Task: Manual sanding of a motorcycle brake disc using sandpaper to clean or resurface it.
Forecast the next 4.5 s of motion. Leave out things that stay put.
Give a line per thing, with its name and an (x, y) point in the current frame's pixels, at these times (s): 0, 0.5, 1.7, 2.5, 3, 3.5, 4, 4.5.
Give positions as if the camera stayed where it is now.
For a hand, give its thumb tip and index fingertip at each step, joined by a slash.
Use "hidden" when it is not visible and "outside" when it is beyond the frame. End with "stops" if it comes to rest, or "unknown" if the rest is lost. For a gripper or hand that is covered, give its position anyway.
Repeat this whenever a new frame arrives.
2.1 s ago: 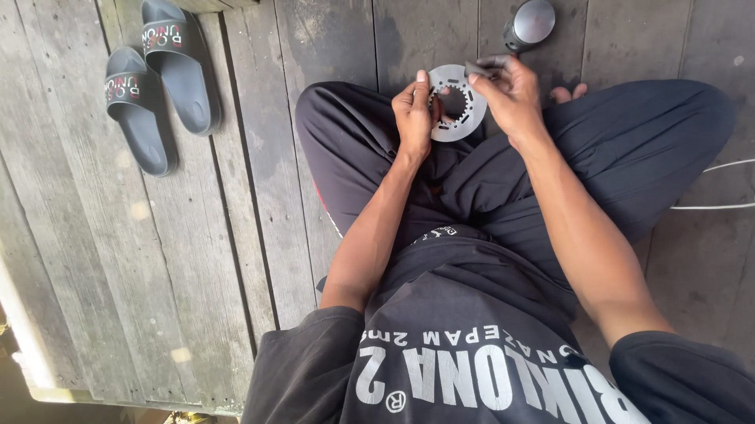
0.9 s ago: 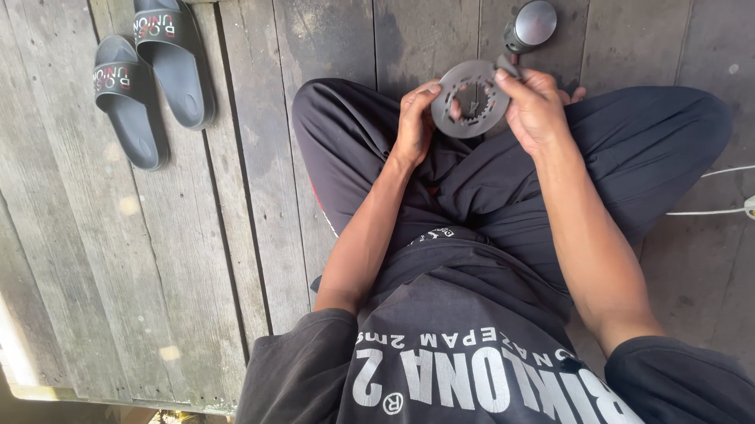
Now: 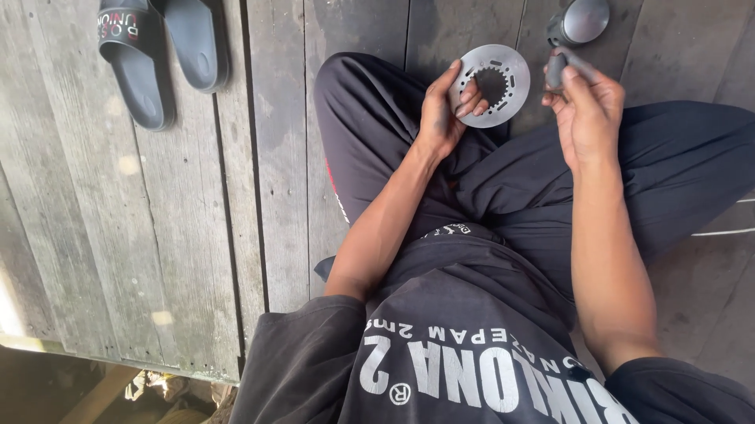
round metal disc with toothed centre hole: (488, 86) (495, 91) (491, 106) (489, 111) (481, 101) (499, 105) (479, 81) (485, 82)
small folded piece of grey sandpaper: (557, 72) (539, 69) (530, 80) (513, 85) (516, 87) (530, 70) (508, 78) (509, 88)
left hand: (453, 63)/(468, 79) (471, 67)/(479, 84) (480, 72)/(482, 91) (482, 73)/(484, 94) (462, 61)/(465, 83) (475, 82)/(502, 88) (489, 76)/(482, 59) (492, 92)/(487, 54)
right hand: (568, 73)/(558, 55) (533, 81)/(545, 56) (526, 89)/(524, 88) (517, 84)/(519, 101) (516, 96)/(511, 82) (525, 81)/(523, 81) (509, 85)/(513, 76) (517, 78)/(514, 78)

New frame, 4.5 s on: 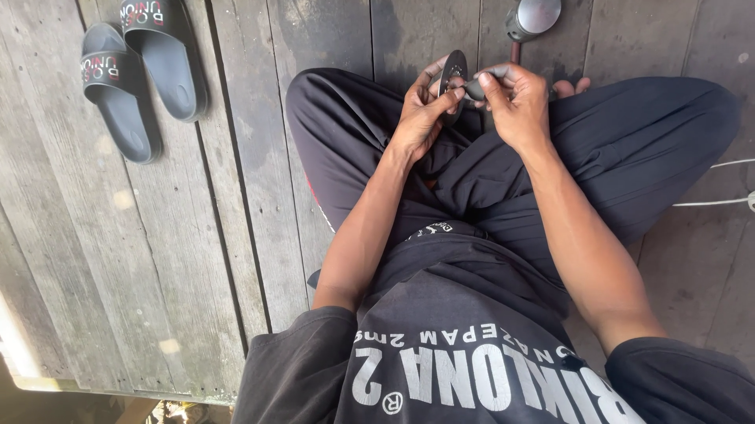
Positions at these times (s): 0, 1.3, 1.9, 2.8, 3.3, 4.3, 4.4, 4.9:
round metal disc with toothed centre hole: (452, 86) (468, 92) (455, 104) (448, 100) (447, 104) (444, 108) (446, 105) (447, 103)
small folded piece of grey sandpaper: (474, 90) (497, 62) (468, 80) (445, 75) hidden hidden hidden hidden
left hand: (459, 95)/(451, 58) (406, 65)/(463, 54) (429, 80)/(463, 57) (428, 72)/(467, 55) (428, 76)/(467, 62) (432, 44)/(460, 54) stops
right hand: (481, 80)/(478, 80) (492, 76)/(495, 60) (474, 88)/(465, 75) (425, 123)/(440, 77) (420, 132)/(440, 73) (413, 139)/(438, 78) (408, 152)/(427, 88) (408, 147)/(425, 85)

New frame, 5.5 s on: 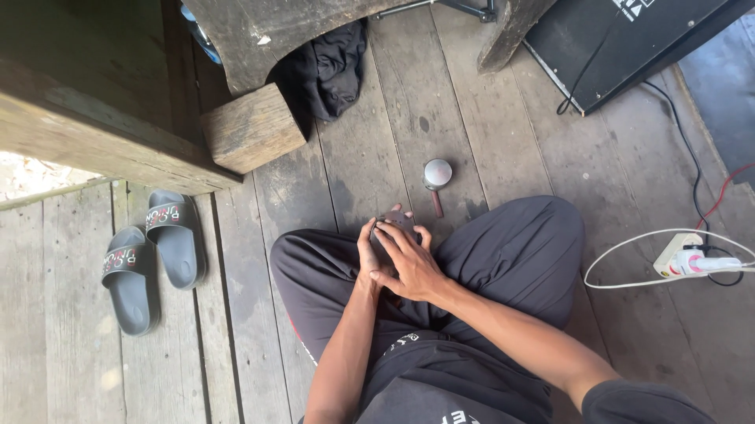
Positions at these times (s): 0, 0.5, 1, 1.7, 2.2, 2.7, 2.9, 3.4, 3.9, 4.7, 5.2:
left hand: (373, 202)/(396, 209) (373, 203)/(396, 210) (376, 206)/(397, 212) (372, 198)/(393, 208) (372, 199)/(394, 208) (373, 197)/(394, 207) (375, 202)/(396, 208) (375, 212)/(398, 206) (368, 204)/(394, 211) (369, 212)/(394, 200) (371, 218)/(398, 202)

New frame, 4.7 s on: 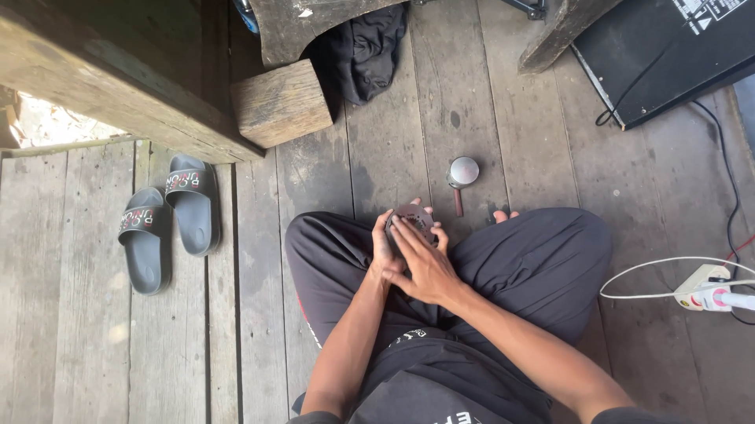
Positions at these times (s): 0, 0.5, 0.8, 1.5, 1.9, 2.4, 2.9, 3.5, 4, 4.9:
round metal disc with toothed centre hole: (409, 231) (412, 229) (413, 234) (413, 233) (414, 235) (413, 233) (415, 235) (415, 233) (416, 234) (415, 251)
left hand: (390, 207)/(416, 198) (392, 212)/(421, 200) (396, 206)/(421, 202) (397, 194)/(420, 207) (395, 212)/(422, 204) (396, 193)/(414, 209) (399, 196)/(417, 209) (395, 215)/(425, 203) (396, 205)/(422, 203) (380, 212)/(428, 221)
right hand: (382, 273)/(393, 228) (381, 279)/(390, 230) (385, 270)/(397, 226) (383, 272)/(397, 224) (385, 273)/(399, 227) (384, 279)/(396, 231) (386, 275)/(398, 230) (383, 281)/(393, 233) (380, 293)/(390, 238) (393, 273)/(405, 231)

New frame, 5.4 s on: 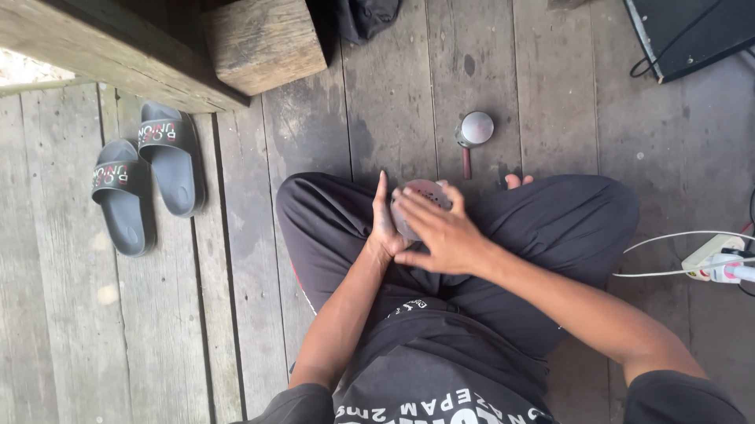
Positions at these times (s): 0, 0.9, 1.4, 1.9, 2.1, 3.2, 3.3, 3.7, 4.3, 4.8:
round metal disc with toothed centre hole: (421, 210) (414, 205) (409, 195) (413, 197) (416, 204) (417, 209) (417, 211) (415, 208) (420, 212) (418, 202)
left hand: (384, 168)/(431, 186) (378, 163)/(429, 179) (373, 162)/(429, 170) (376, 164)/(433, 172) (382, 160)/(429, 180) (374, 168)/(427, 181) (376, 171)/(425, 182) (375, 168)/(426, 183) (381, 166)/(418, 179) (379, 168)/(431, 175)
right hand: (394, 258)/(396, 204) (385, 231)/(395, 188) (375, 251)/(383, 199) (378, 255)/(386, 201) (382, 247)/(396, 196) (386, 256)/(394, 209) (394, 235)/(410, 191) (385, 260)/(389, 214) (395, 236)/(401, 200) (387, 252)/(395, 202)

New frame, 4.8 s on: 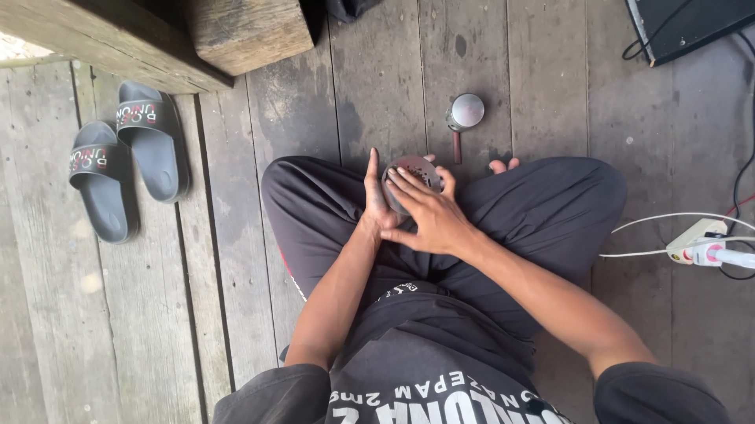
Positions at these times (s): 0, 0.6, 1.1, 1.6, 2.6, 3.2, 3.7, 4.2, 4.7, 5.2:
left hand: (372, 150)/(424, 158) (371, 149)/(421, 162) (368, 156)/(425, 161) (369, 157)/(417, 164) (368, 148)/(418, 156) (369, 147)/(420, 158) (365, 150)/(420, 157) (368, 148)/(418, 159) (365, 151)/(408, 159) (367, 144)/(419, 156)
right hand: (381, 235)/(389, 184) (384, 222)/(394, 180) (382, 233)/(389, 183) (379, 247)/(383, 190) (382, 231)/(391, 175) (377, 247)/(383, 187) (378, 241)/(387, 179) (385, 225)/(400, 169) (385, 212)/(403, 159) (381, 228)/(392, 174)

